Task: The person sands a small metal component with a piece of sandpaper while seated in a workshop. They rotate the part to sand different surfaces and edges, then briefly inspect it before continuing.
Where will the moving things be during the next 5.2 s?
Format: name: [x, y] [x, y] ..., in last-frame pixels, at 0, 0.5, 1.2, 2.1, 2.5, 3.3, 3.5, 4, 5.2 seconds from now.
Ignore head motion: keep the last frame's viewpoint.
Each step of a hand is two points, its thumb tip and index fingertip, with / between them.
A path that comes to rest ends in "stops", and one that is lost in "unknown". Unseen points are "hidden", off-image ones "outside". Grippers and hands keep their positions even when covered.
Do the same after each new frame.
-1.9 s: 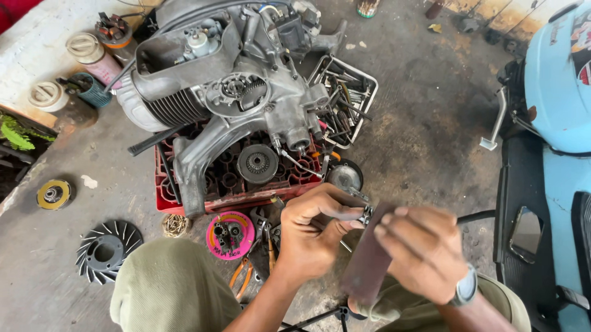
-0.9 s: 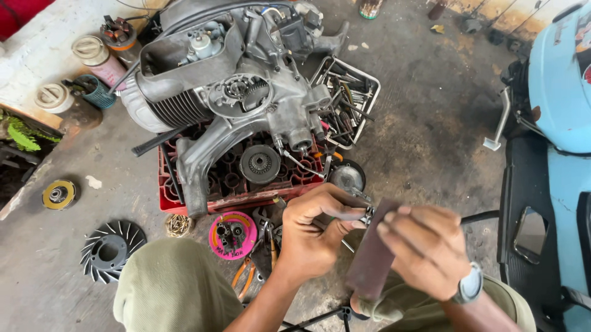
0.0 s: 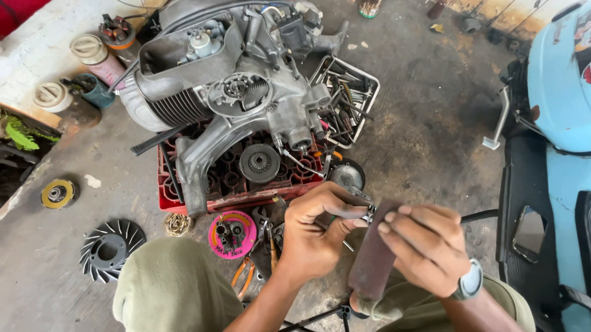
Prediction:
maroon sandpaper piece: [375, 251] [382, 246] [377, 254] [374, 258] [382, 250] [376, 253] [376, 248] [389, 222] [388, 270]
left hand: [359, 213]/[361, 215] [364, 218]/[361, 221] [360, 221]/[361, 221] [362, 217]/[363, 221] [363, 215]/[366, 224] [361, 213]/[365, 223] [363, 214]/[365, 218] [365, 220]/[362, 217] [352, 214]/[351, 206]
right hand: [376, 234]/[384, 228] [382, 223]/[392, 222] [377, 231]/[388, 231] [384, 245]/[386, 235] [387, 231]/[389, 227] [382, 233]/[390, 230] [381, 235]/[388, 228] [393, 205]/[407, 201] [366, 243]/[407, 254]

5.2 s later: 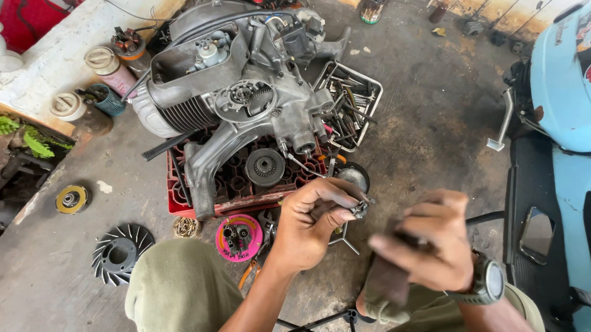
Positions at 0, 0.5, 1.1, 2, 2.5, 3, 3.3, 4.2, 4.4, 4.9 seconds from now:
maroon sandpaper piece: [390, 267] [430, 193] [417, 202] [408, 208] [391, 255] [392, 274] [392, 270] [388, 257] [386, 225] [367, 207]
small metal component with spring: [357, 209] [363, 208] [362, 207] [374, 224] [349, 259] [346, 265] [347, 262] [345, 256] [347, 240] [344, 232]
left hand: [353, 213]/[352, 206] [361, 212]/[365, 193] [361, 210]/[365, 191] [362, 241]/[373, 230] [350, 274]/[346, 249] [326, 275]/[327, 275] [323, 275]/[325, 275] [339, 267]/[341, 247] [344, 257]/[353, 248] [348, 252]/[345, 217]
right hand: [368, 242]/[408, 253] [407, 208]/[402, 201] [397, 215]/[390, 206] [380, 226]/[382, 233] [363, 268]/[364, 254] [363, 271]/[365, 260] [362, 268]/[362, 258] [359, 263]/[359, 252] [361, 244]/[362, 242] [353, 219]/[363, 233]

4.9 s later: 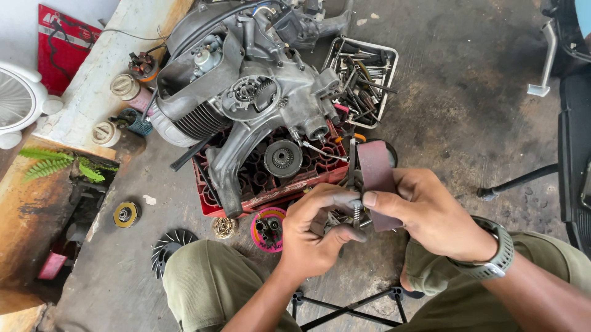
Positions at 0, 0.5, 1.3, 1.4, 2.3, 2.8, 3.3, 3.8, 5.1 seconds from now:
maroon sandpaper piece: [379, 183] [371, 187] [395, 177] [400, 176] [376, 173] [357, 183] [356, 185] [349, 175] [293, 167]
small metal component with spring: [351, 212] [349, 210] [339, 211] [338, 209] [340, 204] [338, 206] [338, 209] [339, 200] [293, 182]
left hand: [355, 231]/[352, 197] [359, 235]/[351, 193] [338, 213]/[339, 194] [336, 210]/[339, 193] [335, 204]/[333, 204] [328, 202]/[332, 205] [322, 207]/[334, 206] [335, 200]/[336, 193] [292, 177]/[294, 169]
right hand: [365, 197]/[379, 210] [363, 198]/[367, 215] [383, 202]/[371, 188] [382, 203]/[373, 190] [357, 204]/[359, 170] [351, 200]/[354, 197] [348, 200]/[344, 192] [345, 194]/[338, 173] [347, 195]/[355, 193]

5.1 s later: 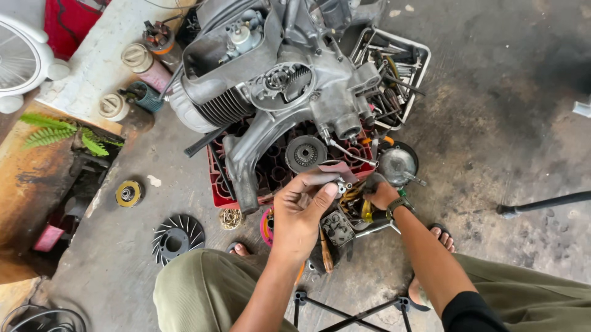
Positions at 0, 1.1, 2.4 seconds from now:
maroon sandpaper piece: [338, 172] [337, 172] [448, 294]
small metal component with spring: [336, 188] [336, 183] [430, 312]
metal file with yellow handle: [373, 166] [383, 180] outside
left hand: [337, 183]/[338, 173] [336, 180]/[336, 172] [422, 313]/[430, 293]
right hand: [364, 197]/[372, 195] [377, 193]/[386, 193] outside

